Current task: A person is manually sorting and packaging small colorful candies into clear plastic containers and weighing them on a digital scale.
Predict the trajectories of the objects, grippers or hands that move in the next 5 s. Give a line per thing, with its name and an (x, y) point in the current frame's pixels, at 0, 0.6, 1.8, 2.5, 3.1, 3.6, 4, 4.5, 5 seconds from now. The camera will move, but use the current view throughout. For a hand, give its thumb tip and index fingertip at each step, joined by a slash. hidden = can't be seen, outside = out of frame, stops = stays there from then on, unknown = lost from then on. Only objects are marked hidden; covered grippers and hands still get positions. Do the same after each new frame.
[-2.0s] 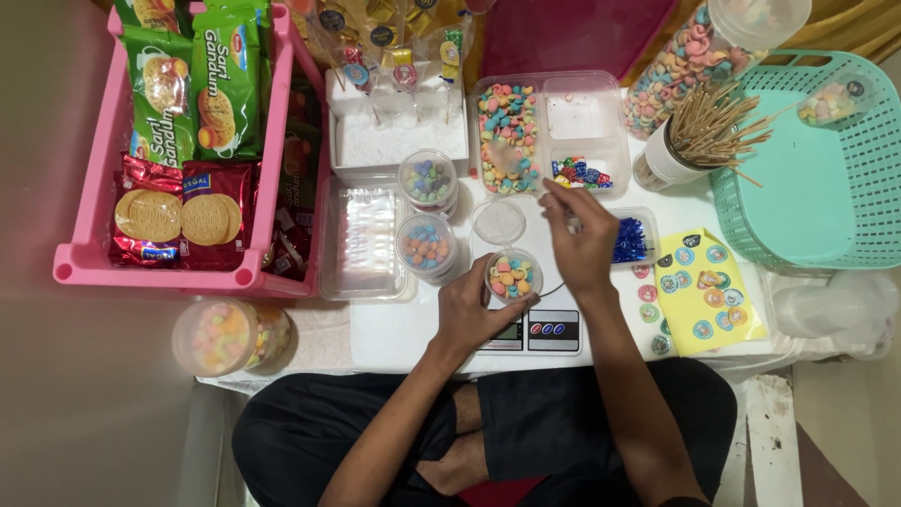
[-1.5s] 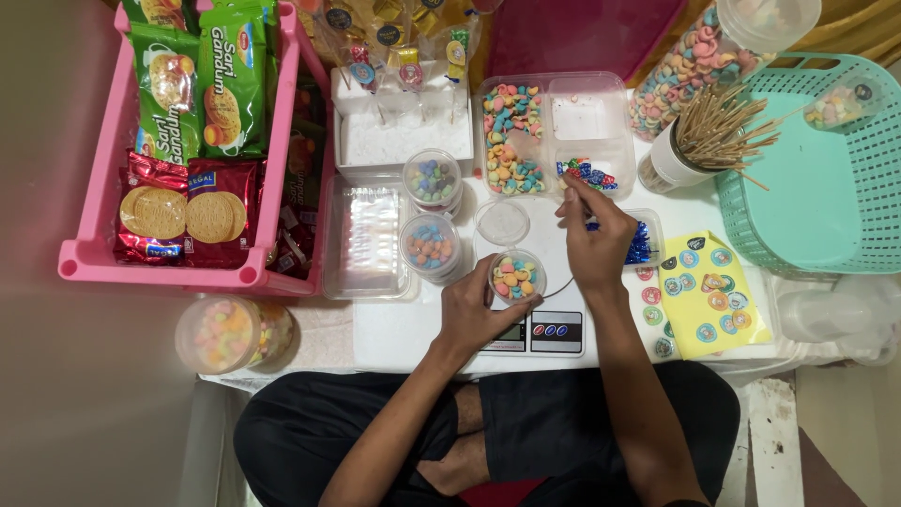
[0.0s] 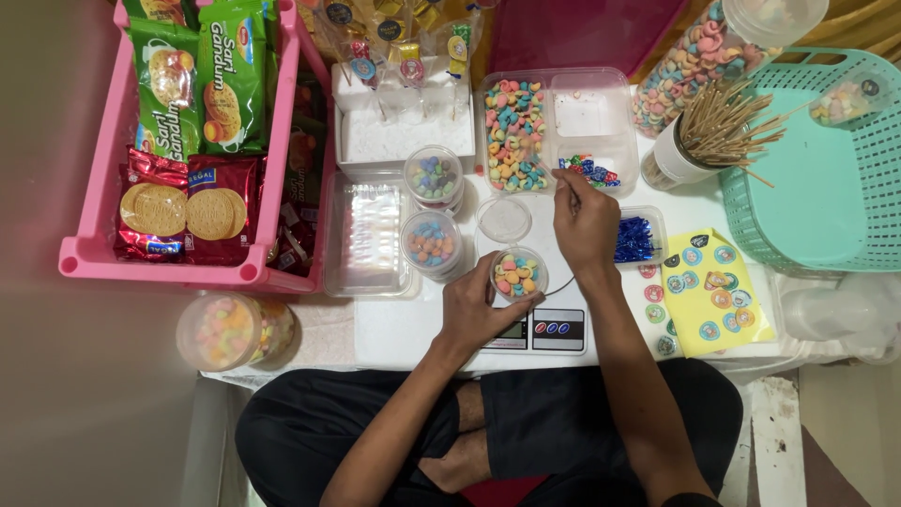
clear plastic spoon: (541, 163) (543, 166) (560, 253) (550, 256) (591, 271) (583, 268) (583, 215) (536, 168) (542, 167)
right hand: (565, 184)/(554, 174) (564, 182)/(560, 174) (599, 258)/(588, 242) (592, 261)/(581, 246) (653, 284)/(638, 267) (639, 278)/(623, 264) (630, 231)/(623, 212) (562, 184)/(556, 176) (564, 183)/(559, 175)

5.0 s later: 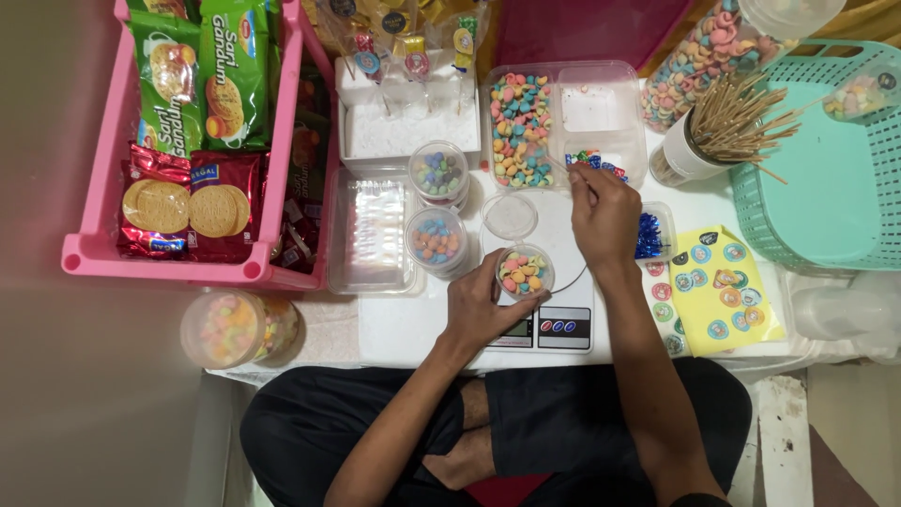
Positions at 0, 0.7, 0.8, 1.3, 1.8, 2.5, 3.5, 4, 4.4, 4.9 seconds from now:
clear plastic spoon: (552, 159) (553, 162) (552, 163) (547, 159) (556, 153) (563, 179) (567, 262) (566, 265) (561, 264) (552, 161)
right hand: (575, 176)/(569, 168) (582, 175)/(573, 169) (578, 176)/(572, 170) (563, 179)/(561, 168) (580, 178)/(575, 165) (596, 202)/(590, 185) (621, 264)/(604, 249) (624, 266)/(605, 253) (605, 256)/(589, 244) (573, 183)/(565, 171)

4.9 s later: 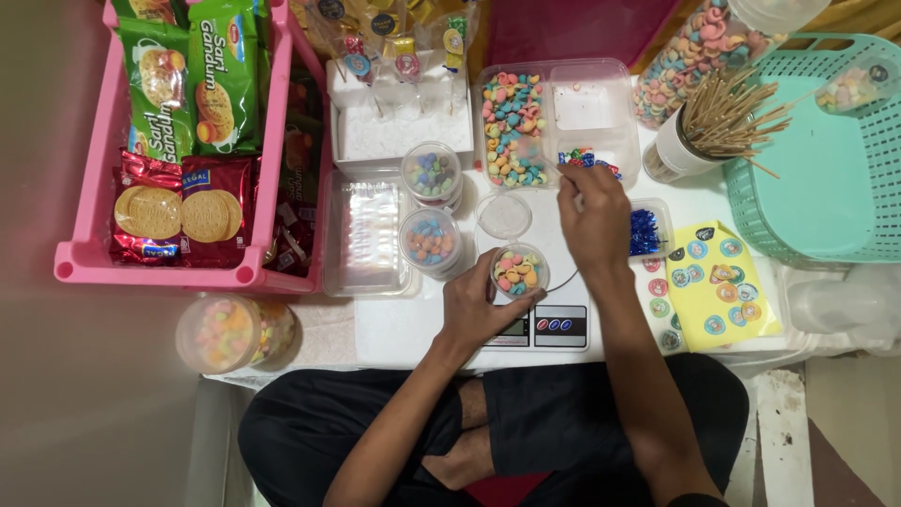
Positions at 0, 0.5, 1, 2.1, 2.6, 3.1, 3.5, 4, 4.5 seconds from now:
round clear plastic lid: (504, 215) (504, 215) (504, 215) (504, 215) (504, 215) (504, 215) (504, 215) (504, 215) (519, 228)
clear plastic spoon: (546, 159) (537, 153) (540, 153) (563, 240) (556, 241) (557, 249) (552, 163) (545, 170) (548, 176)
right hand: (567, 181)/(559, 169) (554, 174)/(545, 168) (555, 169)/(546, 161) (616, 236)/(597, 227) (611, 249)/(593, 236) (612, 248)/(590, 240) (581, 190)/(564, 172) (573, 194)/(563, 193) (564, 205)/(535, 202)

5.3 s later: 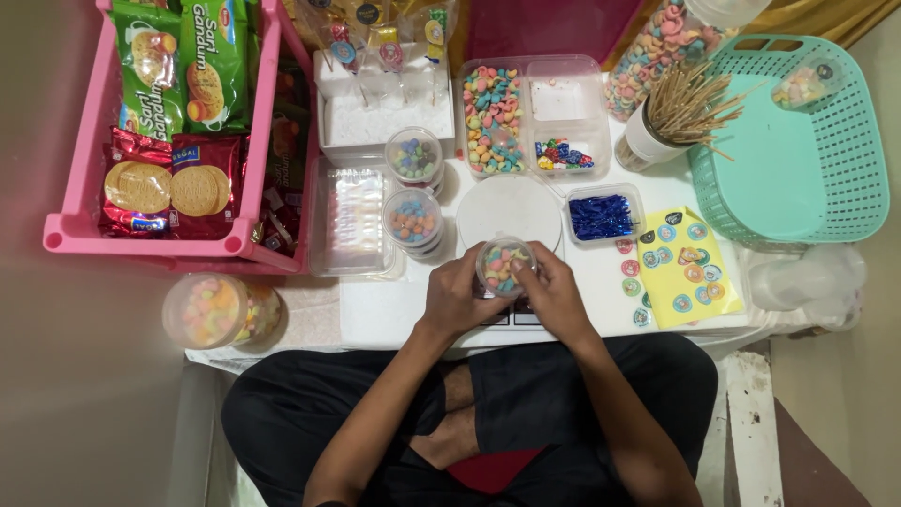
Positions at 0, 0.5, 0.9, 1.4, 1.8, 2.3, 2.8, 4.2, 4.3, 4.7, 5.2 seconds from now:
small clear cup of colorful candies: (504, 270) (507, 286) (506, 295) (513, 291) (508, 287) (506, 283) (490, 282) (415, 286) stops
round clear plastic lid: (505, 263) (507, 279) (507, 292) (514, 286) (509, 284) (507, 280) (489, 277) (415, 283) stops
left hand: (524, 292)/(494, 247) (478, 264)/(495, 291) (480, 278)/(496, 302) (498, 266)/(508, 294) (503, 257)/(501, 293) (500, 253)/(498, 290) (477, 248)/(481, 286) (429, 307)/(386, 272) stops
right hand: (516, 260)/(506, 251) (515, 274)/(501, 264) (533, 272)/(497, 276) (541, 265)/(508, 284) (530, 258)/(511, 290) (529, 255)/(499, 266) (492, 289)/(489, 255) (430, 316)/(425, 274) (430, 317)/(427, 273) (495, 292)/(494, 273) (650, 261)/(663, 248)

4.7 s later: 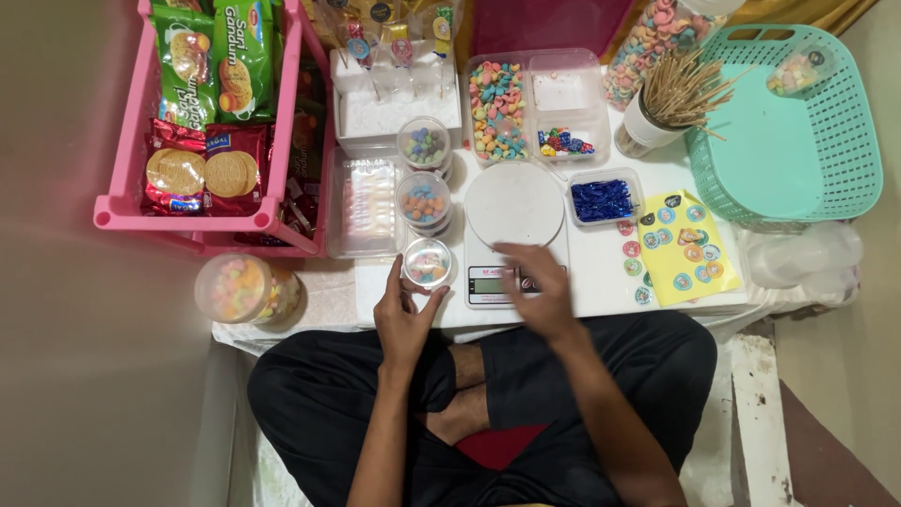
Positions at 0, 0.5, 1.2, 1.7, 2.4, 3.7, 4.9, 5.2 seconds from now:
round blue sticker: (650, 241) (650, 241) (647, 235) (579, 231) (431, 260) stops
left hand: (441, 289)/(398, 256) (437, 288)/(402, 256) (440, 288)/(405, 255) (446, 289)/(410, 257) (448, 290)/(411, 257) (449, 292)/(415, 258) (425, 263)/(422, 273) (423, 263)/(421, 273)
right hand: (501, 267)/(500, 248) (651, 243)/(663, 230) (650, 236)/(650, 230) (581, 234)/(585, 227) (439, 262)/(432, 256) (441, 259)/(429, 255) (439, 259)/(432, 242) (446, 260)/(432, 243)

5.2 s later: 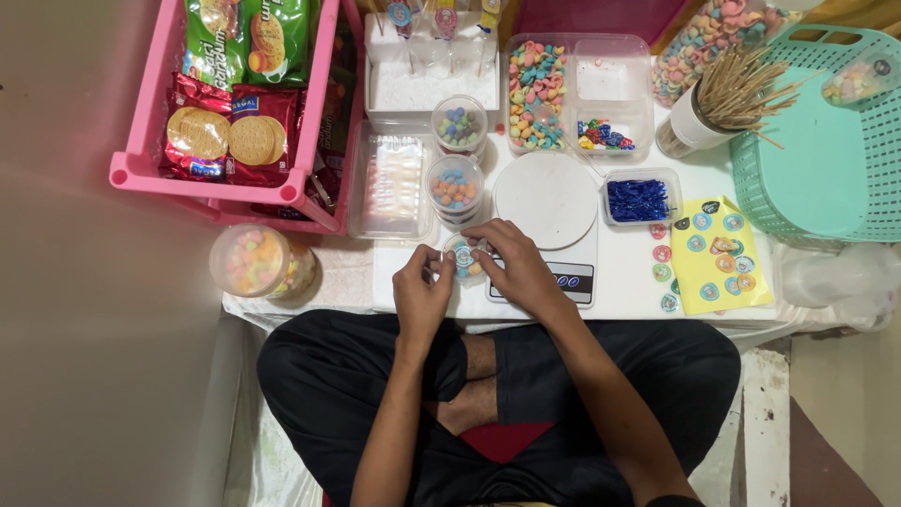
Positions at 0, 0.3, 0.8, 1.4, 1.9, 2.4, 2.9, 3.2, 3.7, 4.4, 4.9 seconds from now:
small clear cup of colorful candies: (466, 262) (468, 261) (470, 261) (469, 265) (546, 249) (862, 154) (800, 116) (804, 104) (814, 85) (815, 98) (815, 98)
round clear plastic lid: (466, 258) (468, 258) (470, 259) (469, 261) (545, 244) (869, 148) (806, 110) (807, 99) (817, 80) (818, 92) (818, 92)
round blue sticker: (463, 256) (464, 258) (466, 257) (465, 261) (540, 244) (869, 145) (805, 108) (806, 97) (817, 76) (819, 89) (819, 89)
left hand: (450, 255)/(446, 266) (450, 256)/(445, 267) (449, 261)/(448, 276) (449, 265)/(451, 279) (448, 272)/(448, 277) (452, 277)/(449, 279) (453, 269)/(450, 271) (453, 268)/(452, 269) (450, 268)/(447, 271) (451, 276)/(447, 280) (446, 275)/(444, 284)
right hand: (476, 255)/(463, 237) (476, 256)/(464, 236) (477, 253)/(469, 236) (467, 294)/(475, 236) (543, 274)/(565, 224) (835, 180)/(890, 148) (780, 131)/(805, 112) (786, 139)/(815, 98) (803, 140)/(829, 112) (731, 250)/(732, 242) (696, 261)/(714, 247)

